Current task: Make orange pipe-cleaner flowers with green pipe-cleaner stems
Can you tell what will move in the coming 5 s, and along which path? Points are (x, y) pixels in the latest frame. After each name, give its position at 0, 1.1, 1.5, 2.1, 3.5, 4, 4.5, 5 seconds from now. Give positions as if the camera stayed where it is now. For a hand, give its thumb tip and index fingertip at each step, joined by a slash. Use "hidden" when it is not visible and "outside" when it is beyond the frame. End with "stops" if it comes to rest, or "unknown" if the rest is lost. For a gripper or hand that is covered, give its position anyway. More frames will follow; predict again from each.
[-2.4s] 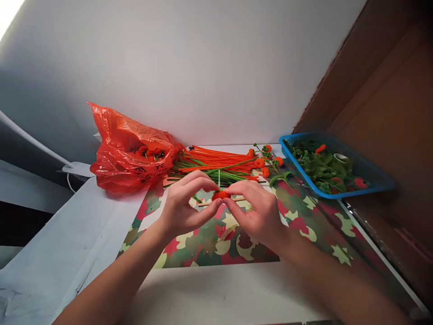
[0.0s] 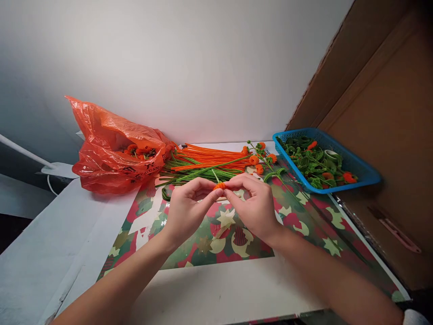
orange pipe-cleaner flower with short green stem: (221, 186) (221, 181) (222, 187) (222, 182) (214, 194) (213, 189) (214, 191) (216, 194)
left hand: (225, 191)/(219, 192) (220, 183)/(219, 172) (226, 192)/(224, 181) (220, 187)/(215, 189) (220, 197)/(221, 191) (221, 197)/(218, 181) (222, 200)/(221, 185) (224, 202)/(222, 188)
right hand: (226, 189)/(223, 190) (224, 183)/(228, 183) (224, 187)/(224, 191) (223, 185)/(224, 193) (222, 192)/(228, 206) (229, 189)/(225, 186) (229, 191)/(226, 194) (229, 194)/(227, 200)

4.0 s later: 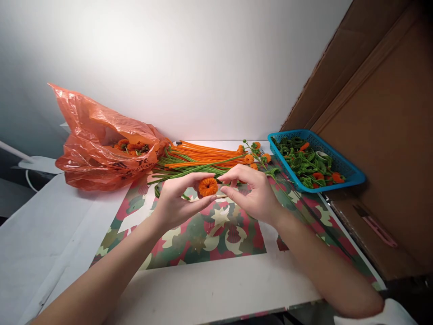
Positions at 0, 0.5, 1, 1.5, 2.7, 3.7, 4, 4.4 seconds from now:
orange pipe-cleaner flower with short green stem: (208, 187) (210, 189) (211, 192) (211, 192) (210, 194) (218, 191) (218, 189) (209, 191)
left hand: (216, 195)/(214, 179) (217, 198)/(217, 183) (219, 199)/(217, 186) (219, 199)/(217, 186) (215, 196)/(216, 189) (218, 195)/(218, 187) (212, 192)/(217, 188) (204, 187)/(216, 187)
right hand: (224, 187)/(220, 184) (224, 188)/(221, 192) (224, 192)/(222, 198) (223, 188)/(222, 194) (210, 194)/(210, 194) (227, 191)/(222, 191) (226, 188)/(226, 187) (227, 184)/(222, 185)

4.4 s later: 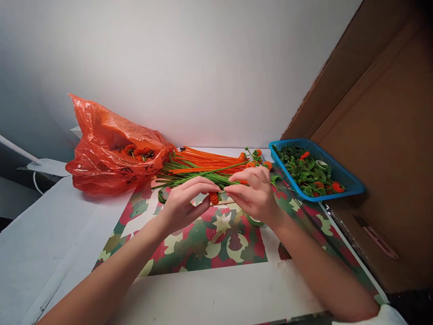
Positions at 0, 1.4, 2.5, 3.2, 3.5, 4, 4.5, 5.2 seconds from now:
orange pipe cleaner: hidden hidden hidden hidden (124, 64) (168, 154) (168, 160) (220, 167)
orange pipe cleaner: hidden hidden hidden hidden (167, 84) (175, 154) (174, 159) (229, 176)
left hand: (209, 194)/(221, 193) (213, 204)/(218, 206) (124, 148)/(117, 147) (180, 158)/(180, 164) (152, 154)/(166, 163) (182, 206)/(188, 206) (184, 198)/(182, 190) (197, 203)/(195, 195)
right hand: (231, 191)/(226, 192) (214, 205)/(224, 214) (243, 173)/(240, 170) (253, 170)/(250, 170) (244, 184)/(241, 178) (228, 223)/(224, 222) (249, 208)/(244, 205) (235, 217)/(230, 213)

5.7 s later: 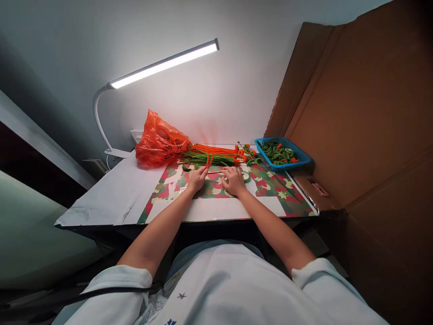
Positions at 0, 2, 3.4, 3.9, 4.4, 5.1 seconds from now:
orange pipe cleaner: (208, 162) (219, 167) (212, 184) (160, 159) (181, 181) (178, 180)
orange pipe cleaner: (211, 162) (223, 168) (216, 186) (234, 150) (240, 183) (238, 181)
left hand: (205, 166)/(203, 163) (221, 165)/(217, 179) (204, 160)/(208, 167) (172, 139)/(173, 140) (209, 171)/(210, 174) (209, 170)/(207, 176)
right hand: (223, 179)/(219, 172) (228, 137)/(226, 150) (200, 161)/(205, 173) (223, 151)/(229, 157) (212, 170)/(212, 177) (212, 172)/(210, 174)

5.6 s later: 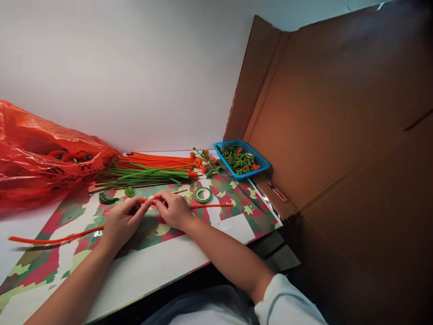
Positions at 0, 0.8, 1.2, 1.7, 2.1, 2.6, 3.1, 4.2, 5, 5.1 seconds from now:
orange pipe cleaner: (85, 233) (82, 240) (71, 245) (69, 245) (73, 247) (71, 248) (75, 245) (80, 247) stops
left hand: (149, 204)/(147, 208) (151, 204)/(146, 207) (151, 205)/(147, 208) (149, 206)/(147, 213) (150, 207)/(144, 209) (148, 205)/(152, 205) (149, 204)/(152, 202) (152, 212)/(149, 216) stops
right hand: (151, 203)/(152, 201) (153, 204)/(153, 205) (152, 207)/(151, 206) (154, 206)/(153, 209) (153, 205)/(153, 207) (155, 202)/(157, 203) (155, 202)/(156, 203) (157, 208)/(153, 211) (158, 205)/(156, 208) (158, 206)/(156, 208)

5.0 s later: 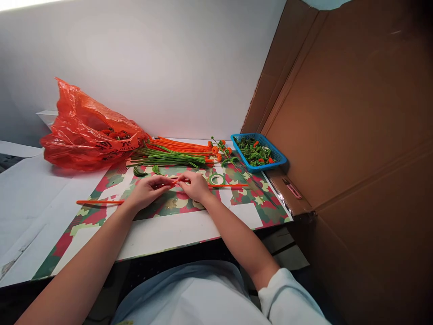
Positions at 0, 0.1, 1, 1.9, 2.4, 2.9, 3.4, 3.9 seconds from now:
orange pipe cleaner: (122, 202) (122, 203) (125, 196) (126, 193) (129, 192) (140, 194) (135, 188) (136, 188)
orange pipe cleaner: (212, 187) (213, 187) (212, 186) (211, 182) (209, 179) (212, 173) (217, 179) (215, 181)
left hand: (174, 186)/(174, 184) (173, 186)/(174, 184) (172, 184)/(171, 184) (170, 184)/(169, 186) (170, 185)/(170, 187) (171, 185)/(167, 192) (169, 191)/(177, 191) (170, 192)/(175, 190)
right hand: (178, 182)/(176, 184) (178, 182)/(176, 184) (176, 181)/(175, 182) (175, 187)/(174, 186) (176, 185)/(178, 186) (179, 188)/(183, 191) (186, 189)/(189, 191) (187, 187)/(188, 190)

